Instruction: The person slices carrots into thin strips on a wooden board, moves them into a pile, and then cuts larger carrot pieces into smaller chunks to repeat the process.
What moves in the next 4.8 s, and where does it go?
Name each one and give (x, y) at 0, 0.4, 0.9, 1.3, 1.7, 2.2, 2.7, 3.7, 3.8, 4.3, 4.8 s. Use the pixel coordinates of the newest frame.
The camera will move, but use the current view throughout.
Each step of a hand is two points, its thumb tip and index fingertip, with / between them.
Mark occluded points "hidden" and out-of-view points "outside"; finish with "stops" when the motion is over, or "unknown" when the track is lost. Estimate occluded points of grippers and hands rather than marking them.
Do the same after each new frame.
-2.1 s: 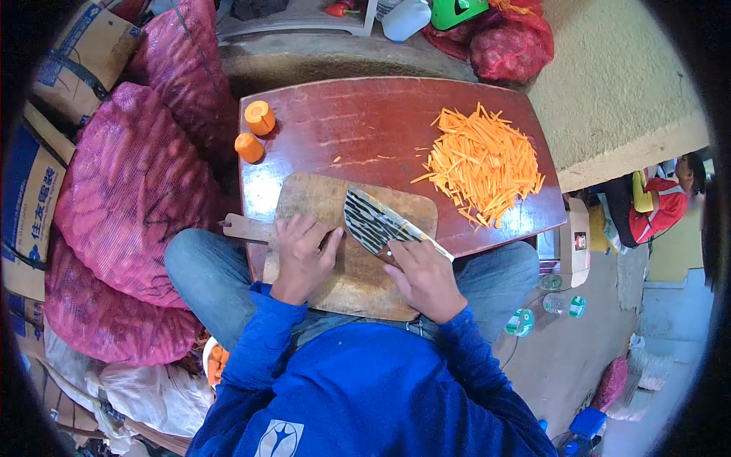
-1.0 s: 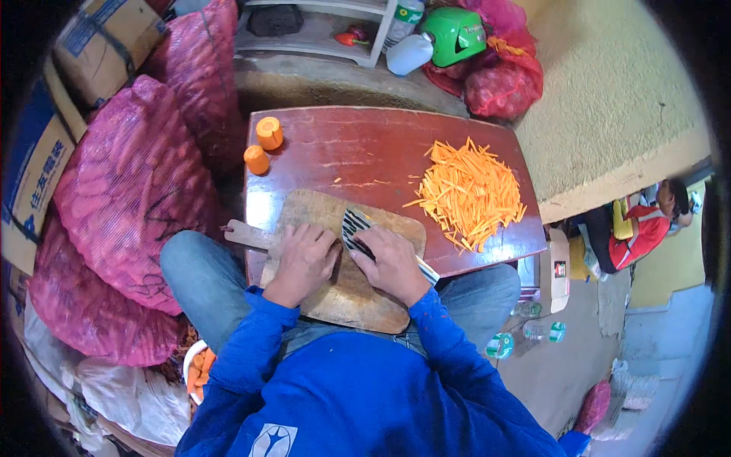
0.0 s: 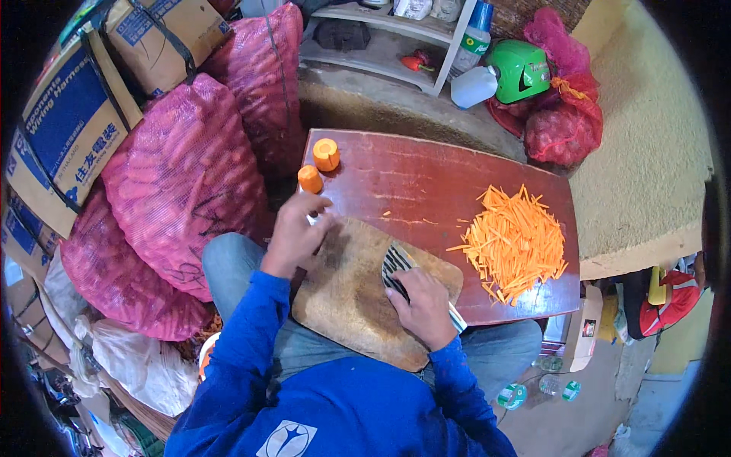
cleaver with wooden handle: (403, 272) (402, 270) (410, 284) (403, 296) (394, 320) (381, 303) (390, 315) (376, 307) (373, 301) (374, 307) (370, 302)
peeled carrot chunk: (310, 179) (310, 176) (363, 289) (368, 298) (368, 298) (365, 297) stops
oval carrot slice: hidden hidden hidden hidden hidden hidden hidden (385, 305) (400, 299) (409, 291) (409, 291)
left hand: (332, 214)/(326, 205) (319, 186)/(309, 163) (365, 304)/(364, 267) (369, 315)/(368, 292) (364, 316)/(370, 299) (370, 317)/(375, 300) (361, 317)/(370, 298) (360, 316)/(366, 302) (362, 315)/(368, 301) (359, 313)/(365, 299) (358, 319)/(365, 301)
right hand: (390, 293)/(397, 277) (390, 294)/(396, 278) (414, 335)/(418, 307) (417, 339)/(423, 307) (410, 368)/(415, 334) (396, 341)/(398, 315) (407, 360)/(407, 331) (392, 353)/(397, 322) (388, 343)/(392, 314) (395, 353)/(395, 325) (386, 347)/(391, 319)

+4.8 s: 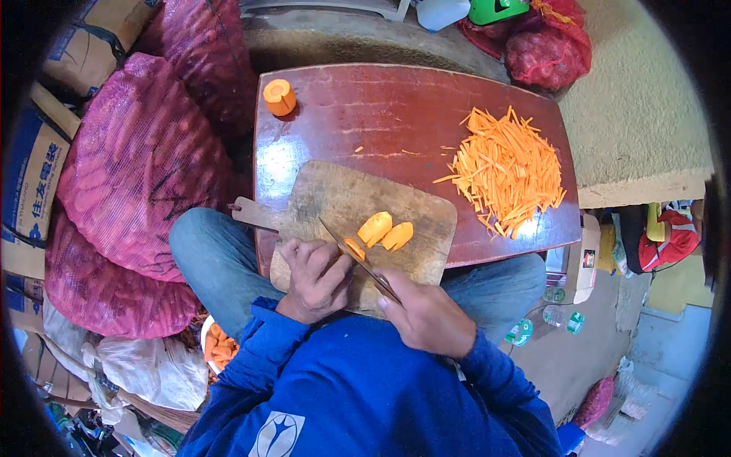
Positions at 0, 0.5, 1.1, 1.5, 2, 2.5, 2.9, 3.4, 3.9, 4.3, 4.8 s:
right hand: (381, 305)/(381, 272) (377, 289)/(378, 261) (374, 301)/(376, 269) (381, 302)/(382, 271) (375, 300)/(373, 267) (381, 311)/(382, 281) (379, 293)/(386, 276) (381, 313)/(385, 287) (370, 293)/(378, 275) (380, 299)/(381, 281) (375, 304)/(381, 287)

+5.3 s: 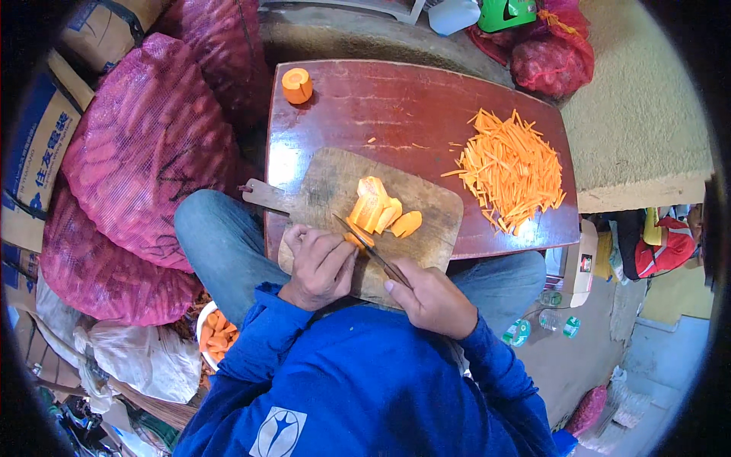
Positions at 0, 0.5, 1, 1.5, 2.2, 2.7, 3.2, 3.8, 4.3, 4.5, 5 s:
cleaver with wooden handle: (368, 248) (365, 239) (363, 236) (361, 238) (362, 243) (437, 229) (398, 204) (411, 216) (404, 182) (400, 188) (382, 223)
peeled carrot chunk: (353, 240) (351, 242) (350, 241) (343, 242) (352, 257) (383, 243) (421, 191) (435, 123) (435, 123) (435, 123) (370, 103)
bunch of flat carrot slices: (375, 207) (375, 207) (375, 207) (375, 207) (375, 207) (373, 207) (370, 180) (369, 133) stops
oval carrot slice: (407, 224) (407, 224) (407, 224) (407, 224) (407, 224) (407, 224) (407, 224) (407, 224) (404, 165) (419, 140) (419, 140)
left hand: (350, 250)/(351, 245) (351, 251)/(350, 243) (352, 251)/(351, 243) (351, 252)/(351, 243) (348, 249)/(349, 242) (366, 254)/(358, 217) (367, 216)/(367, 176) (336, 163)/(334, 132) (337, 148)/(330, 135) (327, 160)/(321, 144) (329, 121)/(322, 98)
right hand: (388, 286)/(396, 275) (387, 285)/(392, 272) (387, 284)/(390, 268) (384, 285)/(386, 265) (382, 281)/(388, 267) (441, 261)/(435, 263) (407, 214)/(398, 228) (432, 247)/(432, 242) (424, 207)/(419, 195) (421, 215)/(416, 200) (413, 247)/(397, 239)

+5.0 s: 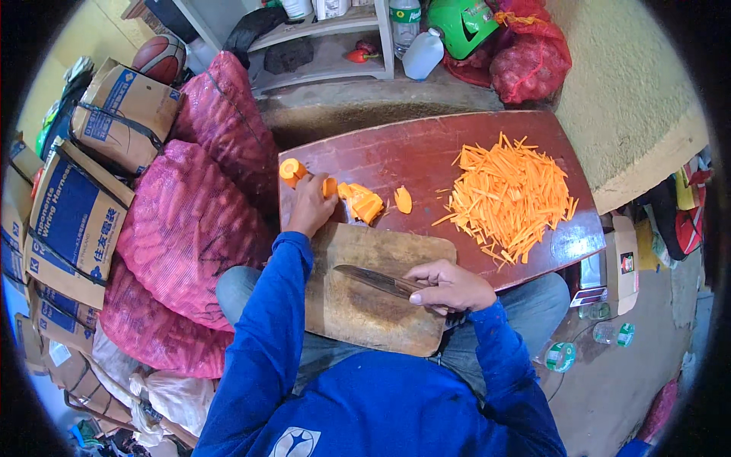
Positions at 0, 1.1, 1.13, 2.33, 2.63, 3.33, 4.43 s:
cleaver with wooden handle: (380, 280) (351, 212) (346, 211) (404, 286) (418, 293) (367, 294) (361, 295)
peeled carrot chunk: (329, 187) (292, 228) (289, 229) (307, 272) (303, 274) (303, 285) (302, 277)
left hand: (334, 195)/(325, 175) (302, 228)/(296, 223) (304, 226)/(298, 221) (352, 276)/(350, 262) (347, 286)/(341, 273) (347, 291)/(331, 270) (345, 293)/(329, 280)
right hand: (409, 297)/(398, 292) (372, 228)/(377, 219) (367, 222)/(374, 213) (438, 312)/(436, 288) (446, 319)/(443, 302) (390, 314)/(387, 302) (387, 331)/(382, 307)

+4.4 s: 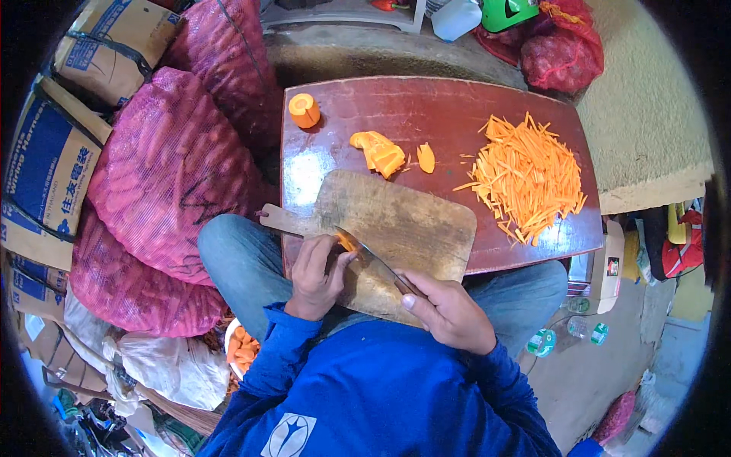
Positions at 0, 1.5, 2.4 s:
right hand: (403, 303)/(396, 274) (390, 291)/(383, 270) (393, 294)/(383, 267)

